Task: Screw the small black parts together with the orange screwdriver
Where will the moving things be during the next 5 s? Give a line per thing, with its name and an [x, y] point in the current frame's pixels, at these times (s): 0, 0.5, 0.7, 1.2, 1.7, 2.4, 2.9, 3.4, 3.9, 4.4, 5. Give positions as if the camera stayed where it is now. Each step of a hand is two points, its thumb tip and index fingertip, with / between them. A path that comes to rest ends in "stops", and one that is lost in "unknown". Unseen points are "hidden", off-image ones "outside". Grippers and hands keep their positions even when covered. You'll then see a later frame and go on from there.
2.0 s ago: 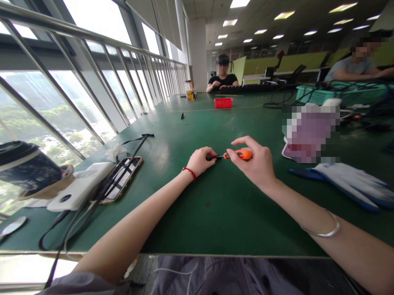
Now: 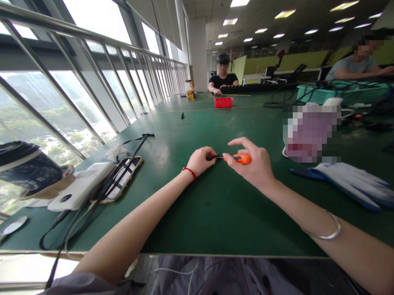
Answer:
orange screwdriver: [237, 158] [236, 158] [234, 152] [237, 158] [236, 159] [234, 158] [235, 158] [237, 157] [234, 154] [231, 150] [236, 160]
right hand: [225, 157]/[228, 147] [226, 155]/[228, 150] [227, 157]/[231, 135] [225, 158]/[227, 147] [225, 156]/[228, 154] [226, 158]/[232, 136] [225, 156]/[229, 146] [226, 154]/[228, 152] [228, 156]/[227, 146] [229, 157]/[228, 140] [227, 158]/[232, 135]

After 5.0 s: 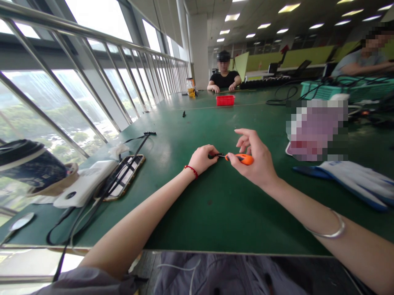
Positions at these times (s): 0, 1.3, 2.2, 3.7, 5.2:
small black plastic part: [214, 156] [214, 156] [215, 155] [206, 153] [221, 154]
left hand: [216, 158]/[218, 158] [216, 158]/[218, 158] [216, 158]/[218, 157] [207, 155]/[210, 153] [219, 154]/[221, 153]
right hand: [230, 155]/[235, 133] [226, 159]/[225, 156] [233, 153]/[233, 159] [232, 155]/[232, 160] [230, 157]/[227, 155]

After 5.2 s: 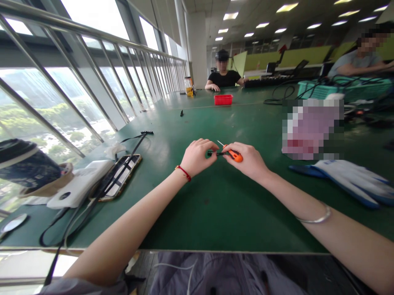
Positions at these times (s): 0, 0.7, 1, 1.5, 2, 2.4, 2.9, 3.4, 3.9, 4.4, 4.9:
small black plastic part: [217, 153] [215, 154] [210, 154] [176, 140] [159, 146] [159, 146] [160, 146] [160, 146] [161, 145] [164, 146] [193, 149]
left hand: [215, 154]/[217, 152] [218, 156]/[218, 155] [209, 158]/[210, 157] [178, 142]/[177, 142] [157, 143]/[156, 143] [157, 146]/[155, 146] [158, 146]/[156, 146] [158, 146]/[157, 145] [162, 145]/[162, 144] [164, 145]/[164, 144] [193, 149]/[195, 149]

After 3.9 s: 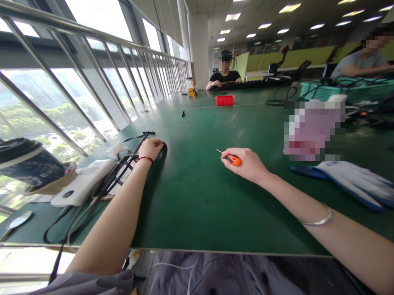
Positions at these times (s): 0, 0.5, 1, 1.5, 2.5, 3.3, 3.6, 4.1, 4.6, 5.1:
orange screwdriver: [230, 158] [229, 158] [229, 159] [229, 159] [232, 157] [234, 155] [234, 154] [234, 153] [234, 154] [247, 144]
small black plastic part: [163, 145] [165, 146] [194, 150] [216, 160] stops
left hand: [163, 145]/[164, 144] [165, 145]/[165, 144] [194, 149]/[196, 149] [216, 161]/[219, 162] [221, 163]/[223, 162] [221, 158]/[220, 158] [224, 160]/[221, 159] [221, 157]/[221, 154] [220, 159]/[221, 158] [220, 162]/[220, 163]
right hand: [225, 161]/[223, 162] [224, 162]/[222, 162] [224, 163]/[222, 162] [224, 163]/[222, 162] [226, 162]/[225, 160] [226, 159]/[226, 159] [226, 159]/[225, 158] [227, 159]/[226, 158] [226, 159]/[226, 157] [238, 144]/[241, 140]

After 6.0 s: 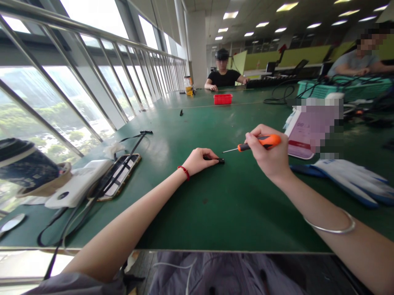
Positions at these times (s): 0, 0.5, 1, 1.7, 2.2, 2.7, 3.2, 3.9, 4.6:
orange screwdriver: [255, 144] [249, 149] [246, 150] [245, 146] [241, 140] [244, 143] stops
left hand: [220, 162]/[219, 162] [220, 162]/[218, 162] [219, 162]/[217, 163] [218, 162]/[217, 162] [217, 162]/[217, 163] [217, 162]/[217, 163] [217, 162]/[217, 163] [216, 162]/[216, 161] [212, 159]/[213, 158]
right hand: [247, 134]/[253, 148] [239, 142]/[246, 154] [236, 144]/[243, 154] [237, 144]/[244, 139] [236, 144]/[240, 131] [242, 144]/[245, 133] [241, 142]/[246, 136] [240, 143]/[242, 138] [238, 140]/[240, 145]

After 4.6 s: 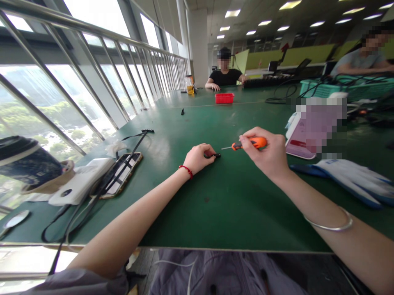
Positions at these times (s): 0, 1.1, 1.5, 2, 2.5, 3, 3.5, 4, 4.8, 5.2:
orange screwdriver: [247, 144] [230, 150] [240, 144] [238, 148] [236, 151] [237, 151] [237, 152] stops
small black plastic part: [214, 156] [221, 151] [213, 154] stops
right hand: [241, 139]/[242, 144] [229, 153]/[226, 151] [235, 145]/[234, 144] [234, 146]/[236, 149] [231, 150]/[234, 152] [233, 149]/[235, 152] [232, 151]/[234, 153] stops

